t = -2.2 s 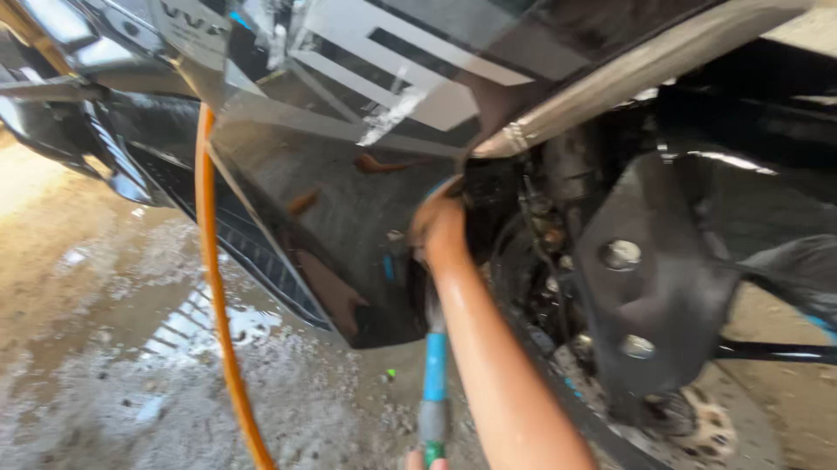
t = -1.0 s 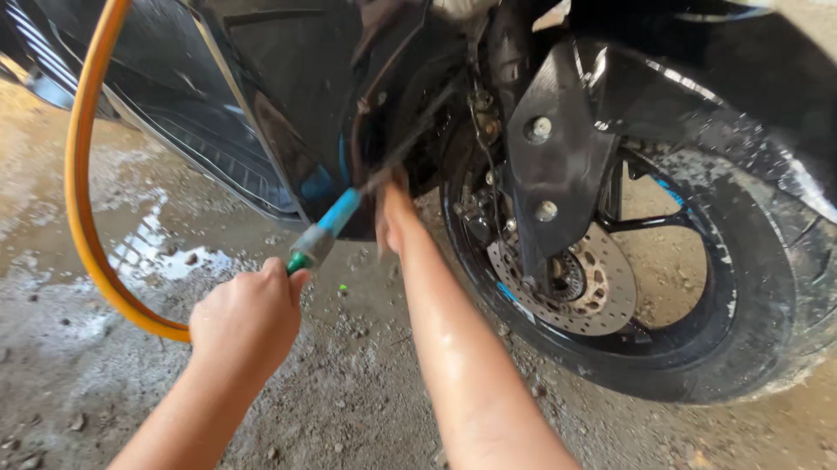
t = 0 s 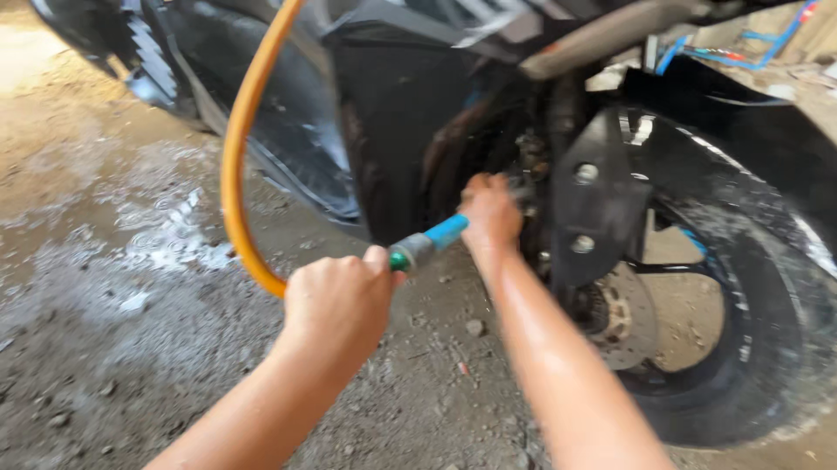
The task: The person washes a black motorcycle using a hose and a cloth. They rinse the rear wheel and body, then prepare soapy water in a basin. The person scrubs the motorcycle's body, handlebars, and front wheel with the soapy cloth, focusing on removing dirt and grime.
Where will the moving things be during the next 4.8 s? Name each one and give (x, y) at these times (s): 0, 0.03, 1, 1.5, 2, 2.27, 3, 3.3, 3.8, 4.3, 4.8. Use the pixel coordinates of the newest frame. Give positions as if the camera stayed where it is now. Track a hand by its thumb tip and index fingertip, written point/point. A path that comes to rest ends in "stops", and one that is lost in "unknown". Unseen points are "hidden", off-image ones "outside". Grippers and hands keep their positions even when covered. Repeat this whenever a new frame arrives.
orange hose with blue spray nozzle: (415, 249) (416, 254) (306, 311) (272, 369) (272, 369) (272, 369) hidden hidden hidden hidden hidden
pale pink cloth: (479, 209) (482, 215) (369, 316) (320, 333) (36, 372) outside hidden hidden hidden hidden hidden
left hand: (396, 280)/(364, 282) (394, 283)/(364, 285) (275, 325)/(262, 298) (258, 325)/(264, 289) outside/(36, 360) outside unknown
right hand: (469, 205)/(470, 196) (475, 207)/(475, 193) (360, 294)/(370, 289) (317, 293)/(320, 288) (110, 328)/(83, 358) outside unknown

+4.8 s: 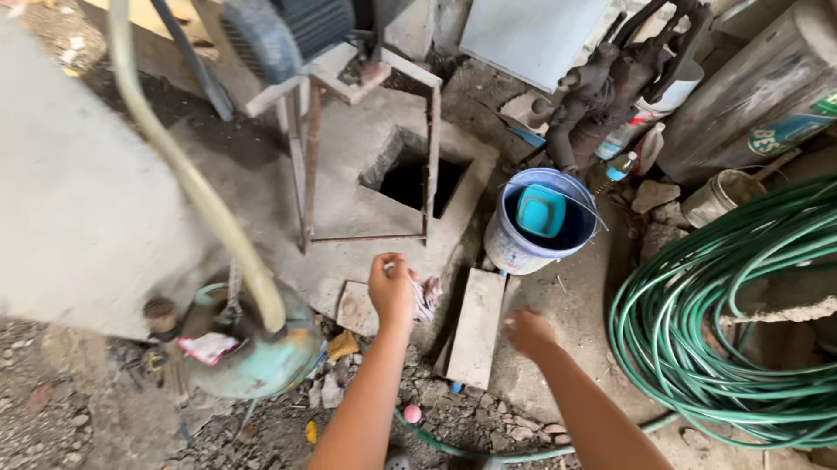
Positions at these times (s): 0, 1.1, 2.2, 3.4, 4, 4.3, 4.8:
pale pink cloth: (422, 296) (469, 290) (455, 320) outside (309, 461) outside outside
teal plastic basin: (540, 210) (539, 204) (554, 228) outside (228, 399) (210, 397) (112, 451)
pink and white detergent sachet: (207, 347) (207, 347) (207, 347) (262, 330) (205, 424) (186, 417) outside
left hand: (400, 258)/(401, 260) (447, 274)/(447, 276) (431, 304)/(430, 304) outside (255, 448)/(222, 469) (219, 460)/outside outside
right hand: (506, 329)/(506, 318) (529, 248)/(539, 256) (586, 245)/(579, 241) (304, 340)/(289, 334) (254, 365)/(231, 371) (212, 392)/(198, 371) outside/(25, 445)

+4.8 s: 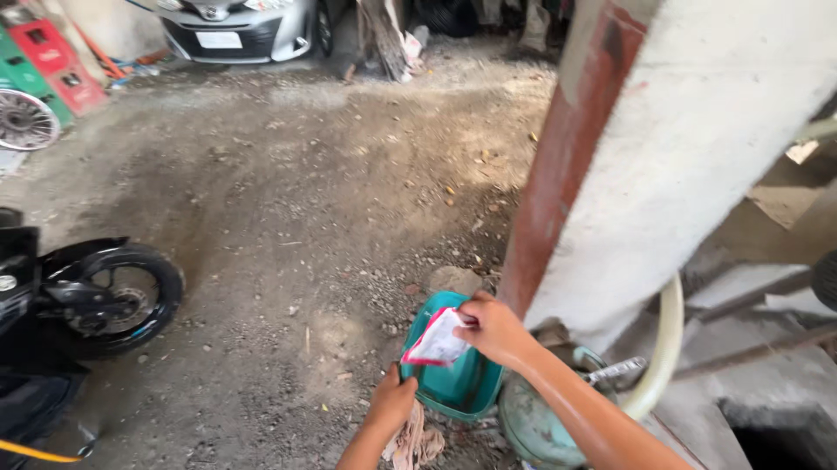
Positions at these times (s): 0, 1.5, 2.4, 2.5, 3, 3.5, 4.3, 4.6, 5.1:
pale pink cloth: (413, 440) (391, 448) hidden hidden hidden hidden (368, 455) (284, 449) outside
teal plastic basin: (454, 359) (432, 363) (472, 387) (474, 389) (455, 403) (433, 422) (390, 375) (304, 355) outside
pink and white detergent sachet: (438, 339) (414, 353) (543, 359) (550, 363) (571, 391) (551, 440) hidden hidden hidden
left hand: (410, 381)/(404, 369) (388, 389)/(385, 380) (430, 404)/(423, 379) (434, 406)/(424, 377) (431, 409)/(419, 386) (418, 415)/(406, 396) (357, 407)/(341, 393) (270, 395)/(256, 388) outside
right hand: (456, 337)/(465, 326) (460, 369)/(449, 351) (547, 382)/(536, 379) (552, 389)/(540, 385) (571, 413)/(568, 415) (548, 450)/(568, 454) (411, 348)/(411, 339) (291, 340)/(293, 345) (36, 429)/(30, 432)

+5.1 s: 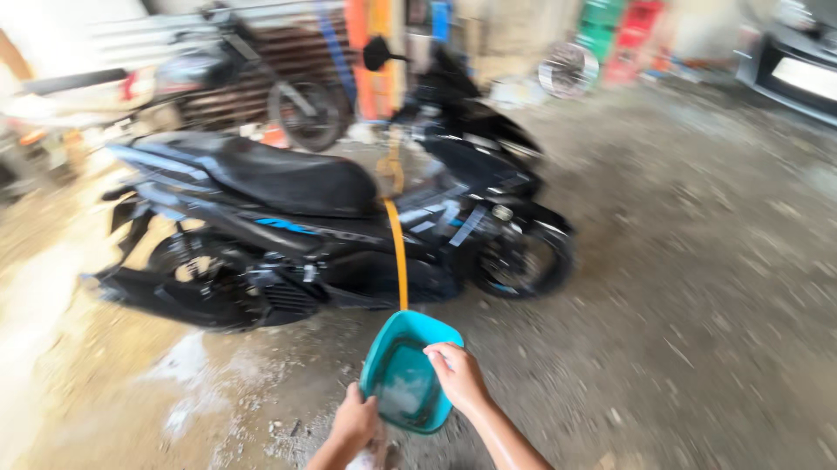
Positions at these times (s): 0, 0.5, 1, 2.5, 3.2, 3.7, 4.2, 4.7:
orange hose with blue spray nozzle: (403, 294) (403, 294) (427, 374) (277, 417) (316, 435) (351, 412) (362, 404) (380, 395)
pale pink cloth: (373, 456) hidden hidden (283, 444) (304, 446) (309, 461) (321, 462) (341, 451)
teal plastic basin: (411, 372) (291, 372) (312, 423) (231, 377) (272, 376) (278, 390) (291, 386) (317, 374)
left hand: (371, 398)/(361, 392) (292, 429)/(260, 428) outside (245, 438)/(234, 445) (282, 440)/(268, 434) (289, 455)/(272, 452) (300, 457)/(282, 451) (326, 442)/(311, 433)
right hand: (431, 355)/(428, 351) (382, 349)/(376, 333) (438, 360)/(428, 356) (351, 374)/(355, 364) (318, 419)/(308, 413) (352, 396)/(345, 386) (362, 391)/(358, 383) (383, 382)/(381, 375)

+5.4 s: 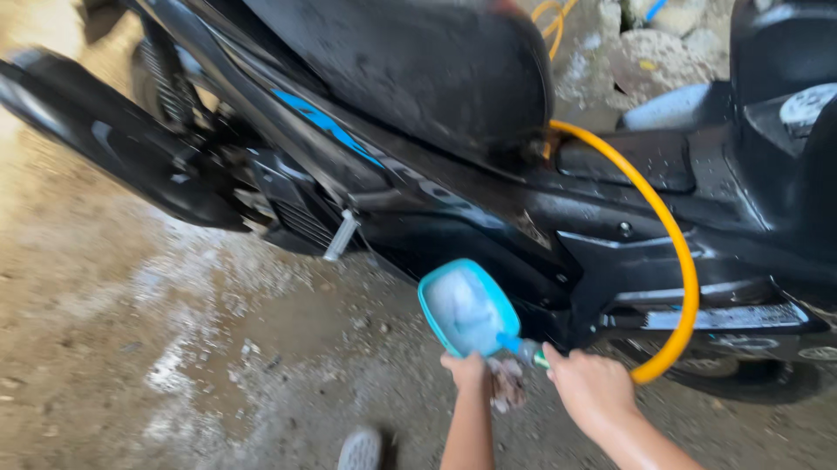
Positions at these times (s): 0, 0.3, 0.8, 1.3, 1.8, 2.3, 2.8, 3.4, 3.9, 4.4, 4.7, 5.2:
orange hose with blue spray nozzle: (527, 350) (539, 316) (550, 299) (587, 314) (570, 357) (512, 367) (498, 354) (511, 343) (510, 332) (508, 334) (506, 329) (510, 287)
pale pink cloth: (505, 383) (518, 361) (485, 368) (480, 273) (519, 255) stops
teal plastic basin: (468, 311) (480, 285) (500, 271) stops
left hand: (474, 354)/(449, 351) (490, 344)/(467, 342) (479, 325)/(476, 333) (486, 298)/(465, 293) (536, 348)/(552, 353) (530, 379)/(529, 374) (498, 361)/(498, 364) (500, 352)/(500, 351) (520, 355)/(500, 351) (512, 352)/(504, 343) (526, 344)/(514, 337) (503, 311)/(508, 302)
right hand: (553, 376)/(550, 350) (561, 357)/(556, 338) (565, 344)/(561, 327) (577, 353)/(571, 337) (540, 339)/(546, 342) (467, 321)/(465, 328) (470, 332)/(467, 342) (477, 325)/(471, 340) (480, 334)/(482, 338) (471, 325)/(470, 335) (476, 328)/(482, 329) (475, 311)/(481, 296)

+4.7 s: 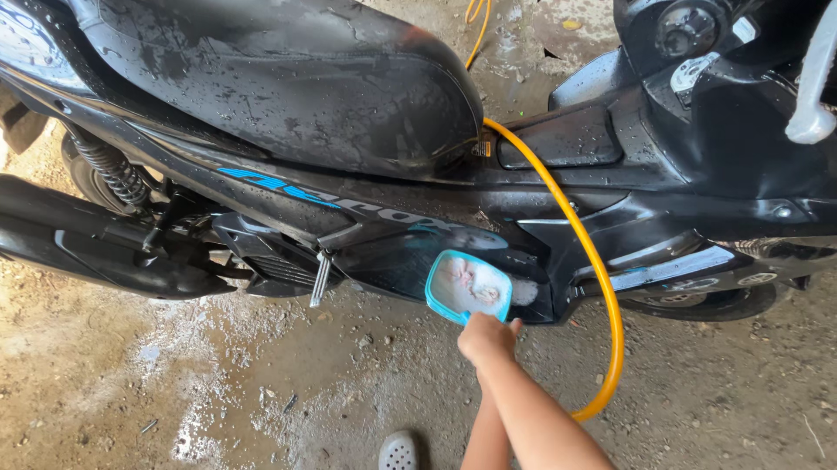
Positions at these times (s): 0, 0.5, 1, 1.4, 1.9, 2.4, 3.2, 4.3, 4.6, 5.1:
orange hose with blue spray nozzle: (487, 346) (473, 323) (422, 271) (458, 272) stops
pale pink cloth: (472, 283) (472, 283) (472, 283) (496, 279) (542, 264) outside outside outside outside outside
left hand: (521, 337)/(509, 332) (488, 318)/(492, 306) (430, 268)/(436, 274) (463, 298)/(450, 290) (483, 278)/(481, 278) (740, 206)/(766, 202) outside outside outside outside
right hand: (471, 336)/(477, 333) (464, 322)/(467, 306) (515, 353)/(510, 342) (484, 313)/(476, 289) (515, 273)/(511, 272) outside/(814, 179) outside/(827, 75) outside outside outside

